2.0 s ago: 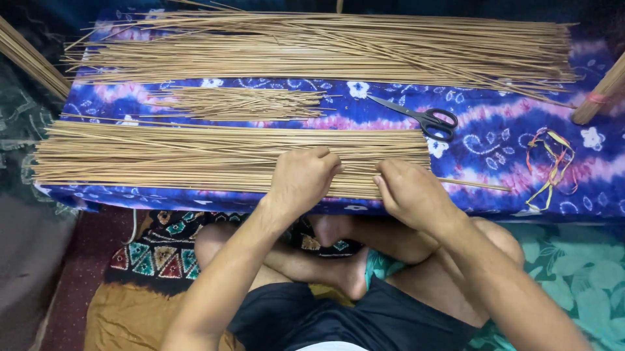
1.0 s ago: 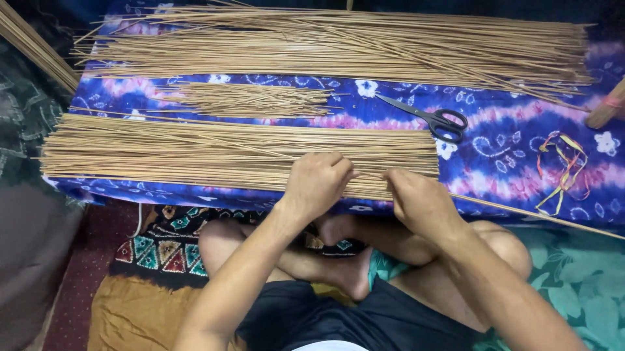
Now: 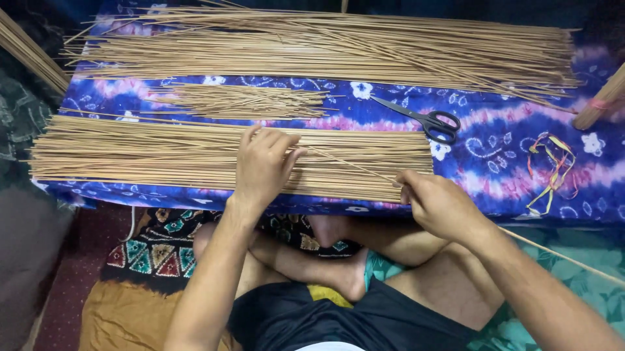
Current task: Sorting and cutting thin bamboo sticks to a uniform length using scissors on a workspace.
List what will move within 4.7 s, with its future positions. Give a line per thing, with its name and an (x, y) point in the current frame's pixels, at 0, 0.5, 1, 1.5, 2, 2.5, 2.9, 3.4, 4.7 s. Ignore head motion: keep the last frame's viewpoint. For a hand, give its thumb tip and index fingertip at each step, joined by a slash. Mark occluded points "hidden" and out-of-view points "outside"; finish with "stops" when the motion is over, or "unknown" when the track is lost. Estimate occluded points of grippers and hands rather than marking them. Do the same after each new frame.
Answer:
black-handled scissors: (423, 119) (423, 119) (423, 119) (422, 121) (429, 120) (389, 117) (354, 124) (339, 118) (348, 125)
long thin bamboo stick: (478, 218) (392, 185) (370, 198) (366, 200) (364, 201) (362, 197) (358, 193) (355, 188) (379, 223)
left hand: (303, 150)/(299, 141) (321, 133)/(324, 121) (316, 128)/(314, 122) (314, 132)/(311, 128) (313, 134)/(311, 128) (320, 138)/(318, 134) (323, 137)/(322, 131) (324, 137)/(324, 130) (327, 145)/(325, 143)
right hand: (414, 192)/(399, 186) (392, 182)/(377, 181) (371, 195)/(357, 193) (445, 136)/(446, 125) (442, 136)/(450, 131) (389, 144)/(426, 137) (352, 146)/(389, 133) (344, 138)/(378, 124) (353, 140)/(378, 126)

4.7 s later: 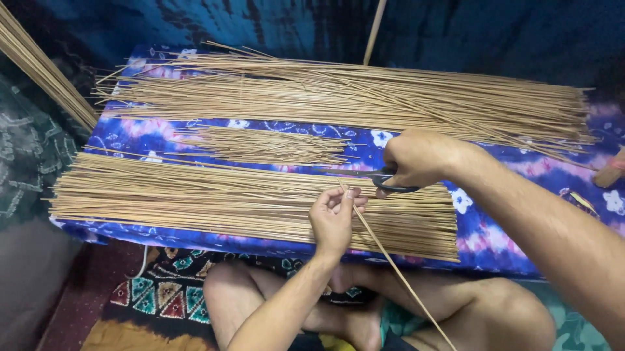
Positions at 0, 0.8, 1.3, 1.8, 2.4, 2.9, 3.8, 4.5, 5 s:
black-handled scissors: (373, 175) (413, 166) (418, 163) stops
long thin bamboo stick: (402, 277) (415, 292) (422, 234) (462, 242) (392, 235) (329, 223) (275, 180) (279, 175) hidden
left hand: (350, 193)/(348, 190) (325, 183)/(323, 183) (260, 158)/(258, 158) (269, 183)/(224, 172) (318, 228)/(319, 228) (365, 232)/(365, 230) (317, 189)/(319, 188) (316, 189)/(316, 188) (326, 191)/(328, 181)
right hand: (380, 193)/(405, 181) (421, 178)/(427, 171) (402, 226)/(393, 236) (406, 230)/(404, 235) (419, 243)/(414, 242) (398, 238)/(397, 239) (456, 201)/(459, 192) (452, 201)/(451, 195) (457, 203)/(452, 197)

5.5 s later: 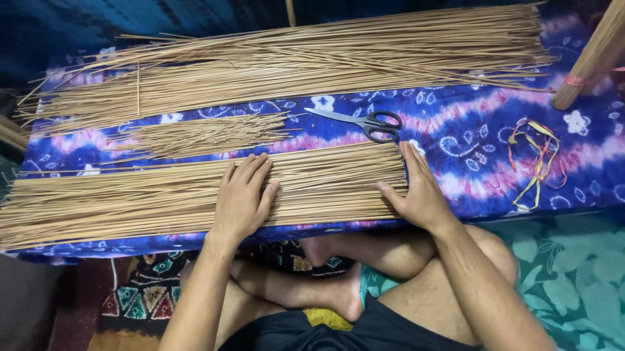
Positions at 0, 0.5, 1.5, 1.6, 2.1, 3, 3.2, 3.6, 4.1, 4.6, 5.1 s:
short bamboo piece: (139, 90) (139, 90) (147, 84) (168, 104) (216, 84) hidden hidden hidden hidden hidden hidden
long thin bamboo stick: hidden hidden hidden hidden hidden hidden hidden hidden hidden (250, 52) (232, 173)
left hand: (278, 184)/(270, 162) (243, 174)/(237, 155) (138, 109)/(136, 107) (153, 118)/(153, 119) (202, 92)/(201, 88) (225, 105)/(222, 104) (235, 124)/(232, 121) (261, 94)/(260, 90) (272, 59)/(270, 58) (267, 63)/(268, 58) (285, 155)/(286, 159)
right hand: (379, 188)/(402, 146) (378, 166)/(388, 133) (280, 141)/(279, 125) (289, 137)/(289, 121) (298, 139)/(295, 122) (314, 140)/(312, 122) (309, 143)/(306, 127) (318, 143)/(315, 128) (328, 146)/(326, 129) (329, 143)/(327, 125) (321, 150)/(318, 143)

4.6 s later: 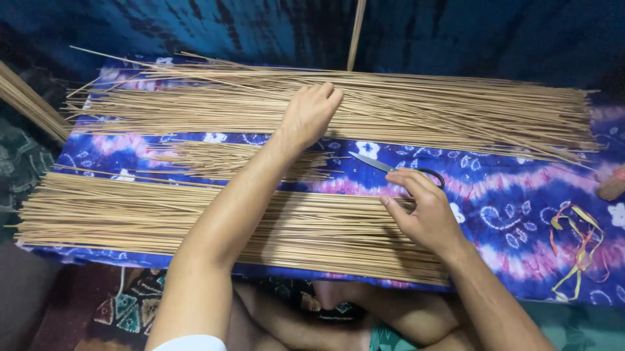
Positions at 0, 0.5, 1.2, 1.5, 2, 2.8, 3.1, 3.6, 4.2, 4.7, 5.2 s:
long thin bamboo stick: (317, 92) (281, 207) (248, 230) (216, 228) (195, 218) (208, 218) (208, 219) (208, 219) (228, 234) (227, 238) (220, 251)
left hand: (331, 104)/(334, 100) (340, 201)/(341, 206) (324, 232)/(332, 236) (295, 230)/(308, 235) (329, 225)/(336, 232) (330, 239)/(336, 224) (332, 237)/(332, 229) (331, 234)/(331, 226) (347, 229)/(348, 232) (347, 231)/(352, 232) (341, 244)/(344, 244)
right hand: (385, 197)/(386, 180) (372, 201)/(369, 193) (380, 234)/(377, 228) (412, 239)/(412, 232) (413, 240)/(409, 234) (437, 227)/(434, 221) (439, 228)/(436, 223) (439, 231)/(437, 227) (460, 222)/(470, 208) (461, 224)/(471, 205) (444, 258)/(477, 227)

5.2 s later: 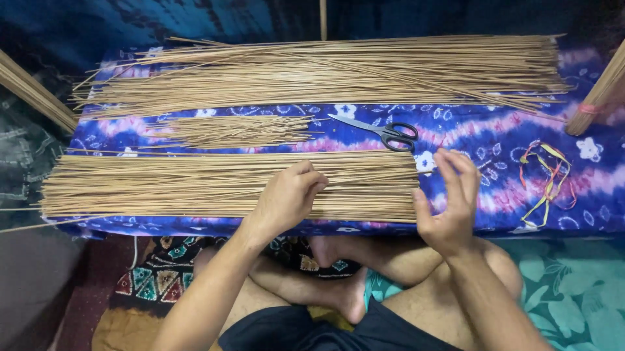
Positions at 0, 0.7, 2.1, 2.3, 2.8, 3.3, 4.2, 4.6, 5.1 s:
long thin bamboo stick: (210, 199) (249, 178) (401, 202) (424, 221) (435, 231) (406, 226) (348, 214) (351, 217) (345, 207)
left hand: (319, 188)/(321, 188) (283, 180)/(282, 183) (281, 190)/(277, 188) (307, 194)/(304, 188) (316, 200)/(314, 191) (323, 201)/(323, 188) (313, 181)/(307, 169) (318, 182)/(312, 170) (320, 180)/(316, 171)
right hand: (409, 188)/(433, 154) (399, 193)/(393, 187) (393, 206)/(384, 200) (367, 213)/(357, 204) (372, 217)/(363, 210) (379, 208)/(367, 209) (404, 137)/(403, 127) (407, 137)/(408, 126) (397, 155)/(418, 134)

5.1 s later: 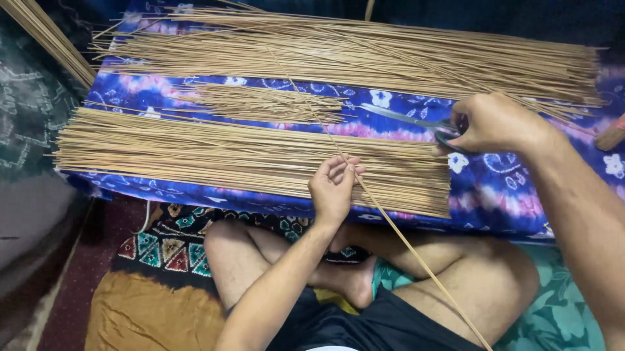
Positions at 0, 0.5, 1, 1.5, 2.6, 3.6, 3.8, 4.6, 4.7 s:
black-handled scissors: (434, 127) (386, 158) (383, 161) (390, 162) (427, 120) (425, 125) stops
long thin bamboo stick: (373, 200) (375, 202) (378, 207) (380, 209) (407, 251) (439, 214) (428, 193) (414, 195) (400, 197)
left hand: (351, 170)/(348, 160) (356, 172)/(354, 163) (357, 180)/(359, 166) (360, 180)/(362, 167) (355, 174)/(350, 163) (290, 136)/(282, 129) (253, 128)/(244, 123) (357, 190)/(358, 172) (363, 189)/(360, 188)
right hand: (437, 154)/(460, 135) (391, 183)/(421, 168) (393, 184)/(420, 171) (400, 186)/(426, 170) (439, 133)/(453, 128) (387, 185)/(380, 196) (405, 187)/(405, 196) (381, 193)/(377, 192) (377, 199)/(372, 196)

